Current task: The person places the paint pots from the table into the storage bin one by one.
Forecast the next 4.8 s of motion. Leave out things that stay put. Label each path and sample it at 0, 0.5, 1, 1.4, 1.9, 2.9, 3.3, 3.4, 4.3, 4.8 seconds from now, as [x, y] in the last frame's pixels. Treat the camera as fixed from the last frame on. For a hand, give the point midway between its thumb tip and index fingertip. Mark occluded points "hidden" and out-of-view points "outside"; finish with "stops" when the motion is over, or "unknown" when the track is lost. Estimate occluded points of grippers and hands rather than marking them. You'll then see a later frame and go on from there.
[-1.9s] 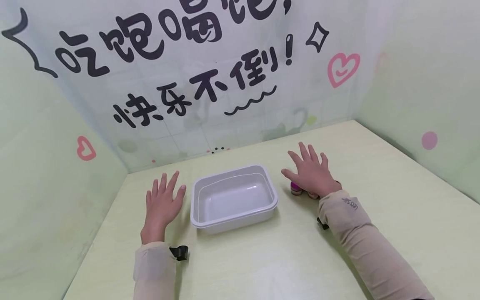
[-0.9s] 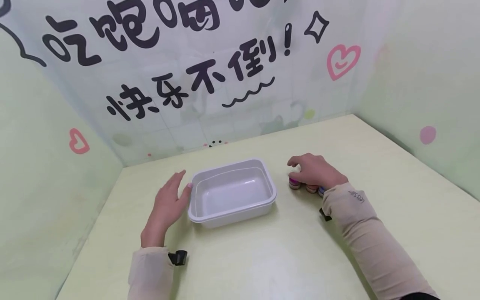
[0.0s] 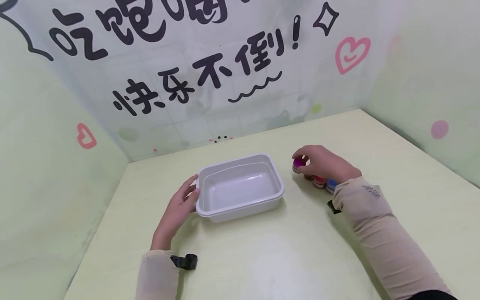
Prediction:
magenta paint pot: [299, 166] [272, 156] [228, 163] [216, 176] [215, 183] [217, 187] stops
right hand: [297, 167] [270, 158] [226, 167] [214, 180] [215, 189] [232, 156] [285, 147] [296, 149] [319, 154] [321, 153]

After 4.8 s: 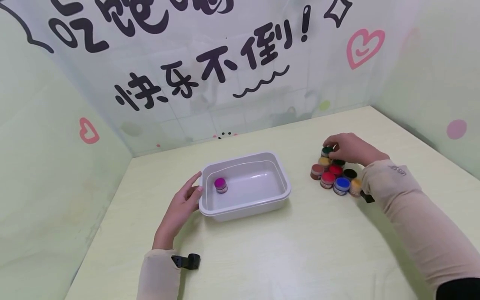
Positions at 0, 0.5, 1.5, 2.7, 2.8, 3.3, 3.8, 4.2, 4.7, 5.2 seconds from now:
green paint pot: [327, 152] [302, 143] [241, 177] [234, 182] stops
ochre yellow paint pot: [324, 162] [324, 162] [324, 162] [324, 162] [324, 162] [324, 162] [324, 162] [324, 163] [324, 161] [312, 151]
right hand: [328, 152] [303, 143] [241, 179] [237, 182] [238, 179] [281, 147] [324, 157] [322, 163] [322, 159] [312, 150]

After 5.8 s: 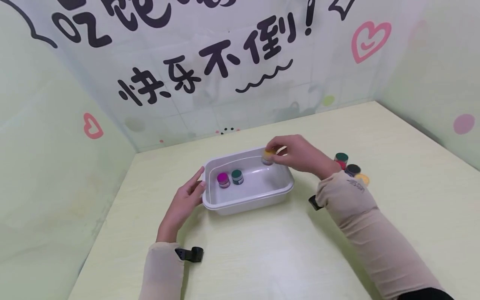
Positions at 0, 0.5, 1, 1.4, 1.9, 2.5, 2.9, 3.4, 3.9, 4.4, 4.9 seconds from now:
ochre yellow paint pot: [269, 157] [253, 168] [250, 173] stops
green paint pot: [341, 158] [341, 158] [341, 158] [341, 158] [341, 158] [341, 158] [341, 158] [341, 156] [327, 146] [277, 150] [261, 164]
right hand: [270, 157] [252, 171] [248, 176] [250, 175] [272, 151] [339, 152] [344, 156] [345, 155] [331, 143] [281, 148] [261, 164]

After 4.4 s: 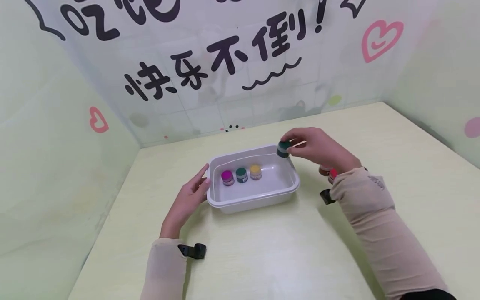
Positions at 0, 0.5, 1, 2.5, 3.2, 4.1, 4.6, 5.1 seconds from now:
green paint pot: [283, 149] [267, 162] [263, 169] stops
red paint pot: [345, 167] [345, 167] [345, 167] [345, 167] [345, 167] [322, 151] [262, 164] [231, 184]
right hand: [287, 147] [267, 162] [265, 170] [341, 151] [348, 167] [325, 149] [263, 165] [231, 188]

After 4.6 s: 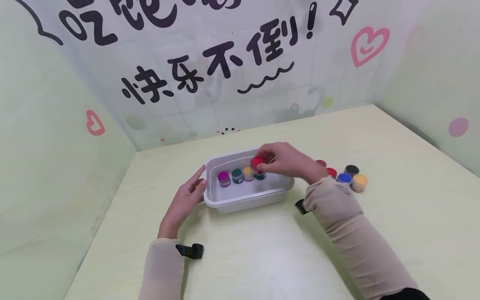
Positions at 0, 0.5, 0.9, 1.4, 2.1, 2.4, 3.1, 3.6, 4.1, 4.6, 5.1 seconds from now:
red paint pot: [257, 164] [227, 184] [225, 188] stops
brown paint pot: [321, 163] [321, 163] [321, 163] [321, 163] [321, 163] [321, 163] [319, 168] [311, 158] [267, 161] [244, 178] [242, 185]
right hand: [258, 165] [227, 189] [225, 193] [229, 183] [288, 154] [310, 158] [319, 166] [310, 157] [269, 161] [242, 183] [239, 188]

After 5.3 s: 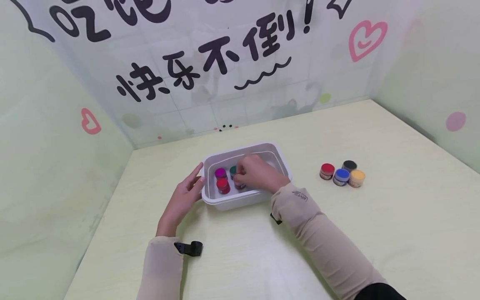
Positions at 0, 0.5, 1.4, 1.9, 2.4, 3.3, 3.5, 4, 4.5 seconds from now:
red paint pot: [327, 171] [327, 171] [327, 170] [327, 170] [306, 149] [252, 173] [250, 176] [246, 179] [246, 180]
right hand: [238, 180] [278, 147] [323, 172] [323, 171] [304, 150] [248, 176] [246, 179] [243, 182] [267, 155]

